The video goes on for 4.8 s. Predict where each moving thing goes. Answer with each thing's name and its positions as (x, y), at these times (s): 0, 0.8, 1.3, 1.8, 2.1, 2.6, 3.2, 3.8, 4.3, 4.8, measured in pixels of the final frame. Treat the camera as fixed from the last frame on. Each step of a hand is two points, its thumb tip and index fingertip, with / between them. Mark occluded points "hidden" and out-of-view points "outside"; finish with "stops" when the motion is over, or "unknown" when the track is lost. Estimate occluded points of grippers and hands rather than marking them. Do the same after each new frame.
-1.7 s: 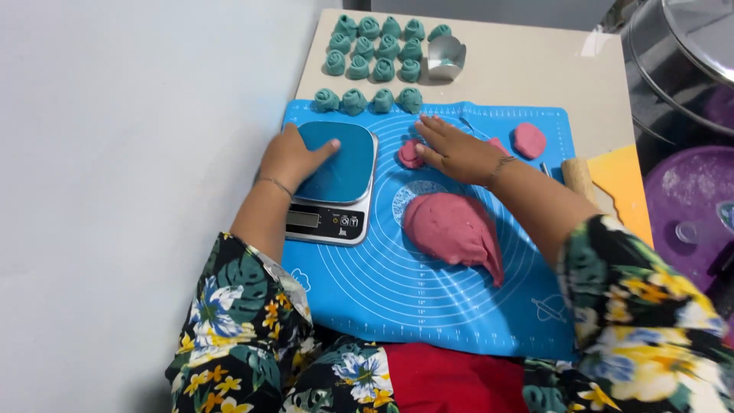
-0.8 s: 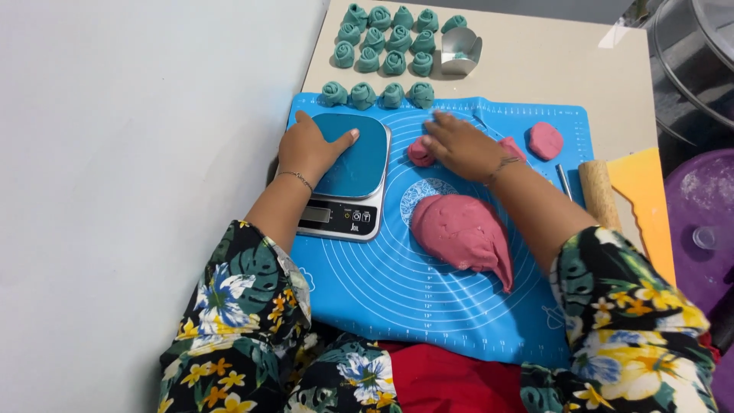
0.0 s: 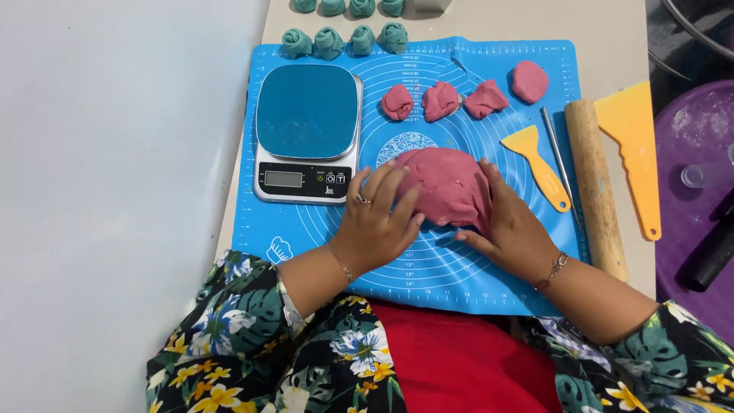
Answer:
small pink dough piece: hidden hidden hidden hidden hidden hidden hidden (489, 225) (543, 180) (491, 147)
left hand: (422, 215)/(420, 189) (427, 222)/(423, 165) (464, 186)/(468, 147) (464, 198)/(469, 150) (464, 198)/(469, 151) (461, 198)/(469, 153) (471, 226)/(487, 180) (471, 227)/(485, 182) (466, 204)/(478, 162) (450, 171)/(459, 136)
right hand: (452, 234)/(483, 163) (464, 239)/(479, 171) (451, 235)/(466, 154) (465, 227)/(465, 159) (466, 228)/(466, 160) (478, 222)/(484, 179) (496, 229)/(488, 195) (520, 267)/(504, 255) (532, 189)/(528, 186) (488, 163)/(496, 135)

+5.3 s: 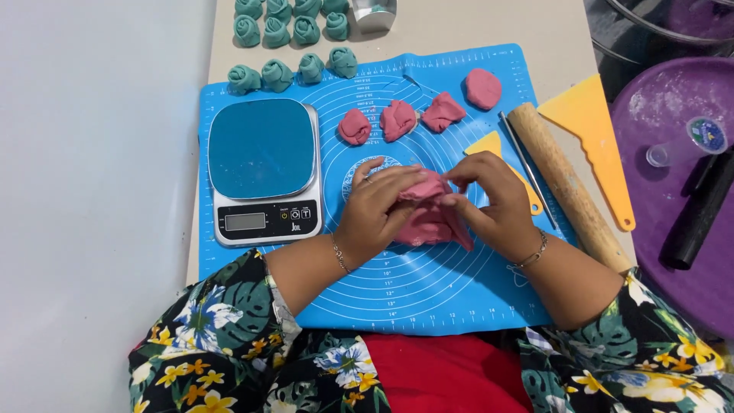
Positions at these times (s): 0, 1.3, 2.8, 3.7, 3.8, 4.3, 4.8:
small pink dough piece: (425, 187) (415, 185) (432, 197) (427, 222) (425, 221) (437, 206) (454, 190)
left hand: (421, 202)/(428, 176) (415, 192)/(422, 172) (422, 202)/(423, 182) (431, 226)/(427, 208) (427, 224)/(425, 206) (438, 229)/(437, 194) (428, 213)/(433, 187)
right hand: (441, 194)/(445, 174) (477, 231)/(465, 205) (438, 208)/(448, 193) (416, 242)/(420, 188) (425, 233)/(420, 193) (455, 195)/(434, 190) (461, 190)/(449, 184)

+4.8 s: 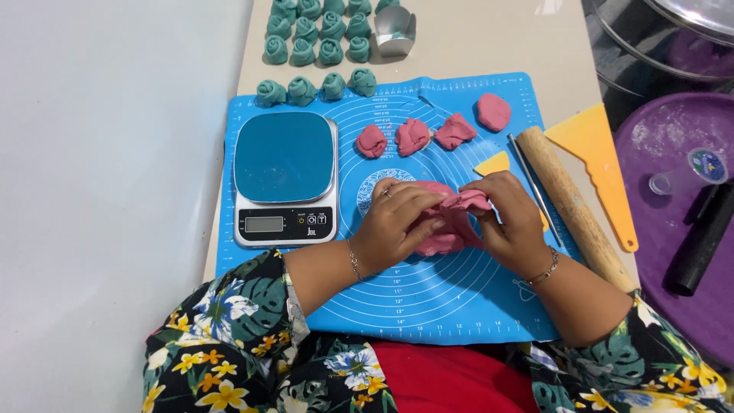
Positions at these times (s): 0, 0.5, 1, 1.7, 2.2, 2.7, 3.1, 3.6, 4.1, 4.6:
small pink dough piece: (466, 202) (468, 198) (466, 192) (478, 184) (473, 187) (485, 178) (494, 182) stops
left hand: (441, 222)/(446, 198) (438, 220)/(442, 200) (431, 211)/(441, 192) (422, 196)/(434, 181) (422, 201)/(435, 185) (418, 199)/(430, 182) (419, 196)/(427, 183) (420, 201)/(428, 182) (426, 205)/(434, 186) (428, 204)/(437, 187)
right hand: (473, 202)/(461, 196) (473, 203)/(460, 190) (475, 196)/(466, 190) (486, 190)/(472, 188) (485, 189)/(470, 183) (497, 181)/(482, 163) (500, 180)/(488, 168) (497, 190)/(491, 165) (481, 181)/(482, 179) (487, 176)/(481, 185)

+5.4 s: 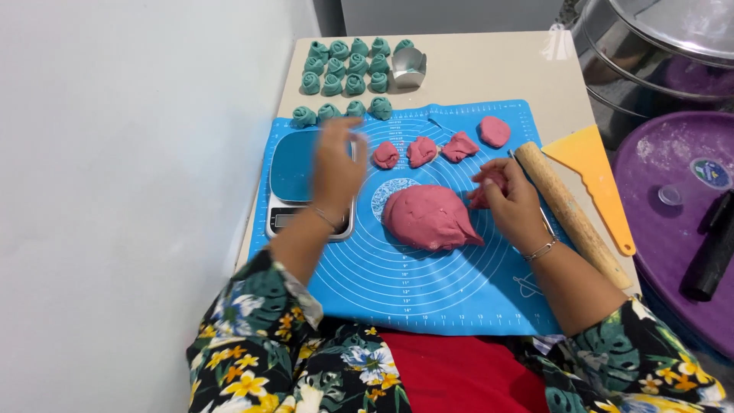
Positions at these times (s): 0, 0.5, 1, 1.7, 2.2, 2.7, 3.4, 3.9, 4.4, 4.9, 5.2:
small pink dough piece: (489, 188) hidden hidden hidden hidden hidden hidden hidden hidden hidden (505, 154)
left hand: (359, 135)/(363, 121) (285, 120)/(289, 123) (281, 109)/(287, 113) (279, 106)/(284, 112) (283, 105)/(287, 113) (285, 97)/(289, 106) (281, 103)/(284, 113) (287, 81)/(293, 85) (374, 164)/(374, 163) (467, 337)/(498, 326) (468, 347)/(502, 318)
right hand: (488, 183)/(481, 171) (461, 126)/(465, 116) (470, 113)/(470, 102) (480, 108)/(487, 103) (492, 101)/(502, 101) (502, 99)/(509, 97) (509, 101)/(519, 101) (488, 110)/(483, 98) (448, 126)/(427, 117) (499, 77)/(515, 114) (479, 158)/(483, 143)

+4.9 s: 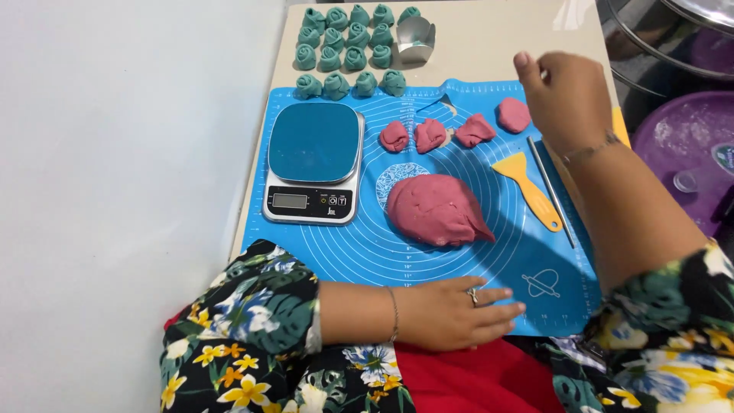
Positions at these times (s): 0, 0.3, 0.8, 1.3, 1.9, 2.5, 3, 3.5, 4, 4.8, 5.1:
small pink dough piece: hidden (526, 141) hidden hidden (660, 209) (665, 210) (674, 241) (626, 229) (616, 226) (633, 231) (621, 199)
wooden rolling pin: (555, 150) (555, 150) (555, 150) (611, 206) (632, 193) (636, 195) (641, 230) (598, 221) (590, 221) (605, 219) (594, 194)
left hand: (479, 337)/(513, 326) (479, 345)/(515, 316) (492, 325)/(512, 306) (538, 178)/(534, 146) (551, 181)/(553, 139) (530, 135)/(537, 152) (540, 107)/(549, 126) (549, 117)/(558, 127) (552, 110)/(558, 120) (555, 67)/(587, 56) (494, 88)/(511, 70)
right hand: (522, 53)/(537, 95) (497, 145)/(501, 128) (588, 152)/(639, 159) (583, 177)/(607, 202) (617, 166)/(646, 187) (619, 165)/(647, 187) (617, 194)/(657, 218) (583, 183)/(598, 200) (570, 186)/(596, 205) (592, 185)/(621, 207) (569, 163)/(602, 180)

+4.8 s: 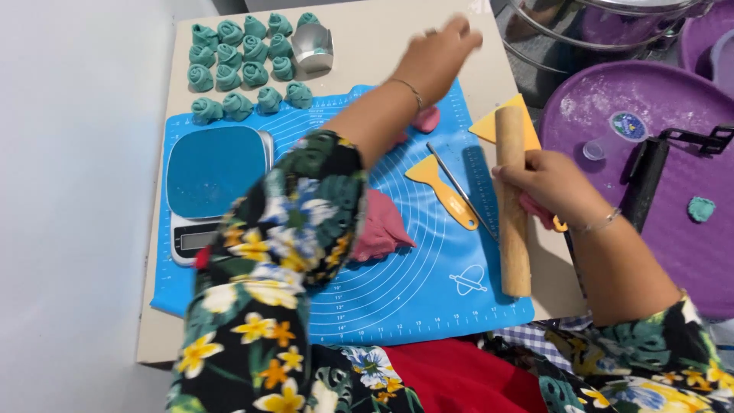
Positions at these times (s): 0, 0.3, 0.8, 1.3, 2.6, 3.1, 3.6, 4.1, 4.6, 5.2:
small pink dough piece: (537, 210) (523, 180) (497, 178) hidden (363, 222) (349, 205) (357, 203) (351, 206) stops
wooden rolling pin: (513, 202) (501, 179) (486, 180) (475, 184) stops
left hand: (447, 58)/(473, 45) (378, 91)/(387, 71) (318, 202)/(318, 205) (306, 212)/(324, 200) (371, 229)/(370, 217) (339, 183)/(344, 188) (348, 221)/(345, 195) (356, 220)/(339, 203) (359, 243)/(335, 215) (346, 217)/(336, 222)
right hand: (496, 171)/(524, 188) (473, 152)/(505, 164) (452, 147)/(477, 132) (409, 170)/(422, 168) (363, 220)/(347, 194) (347, 221)/(344, 175) (373, 199)/(356, 199) (358, 222)/(343, 187) (361, 213)/(352, 195) (344, 230)/(349, 184)

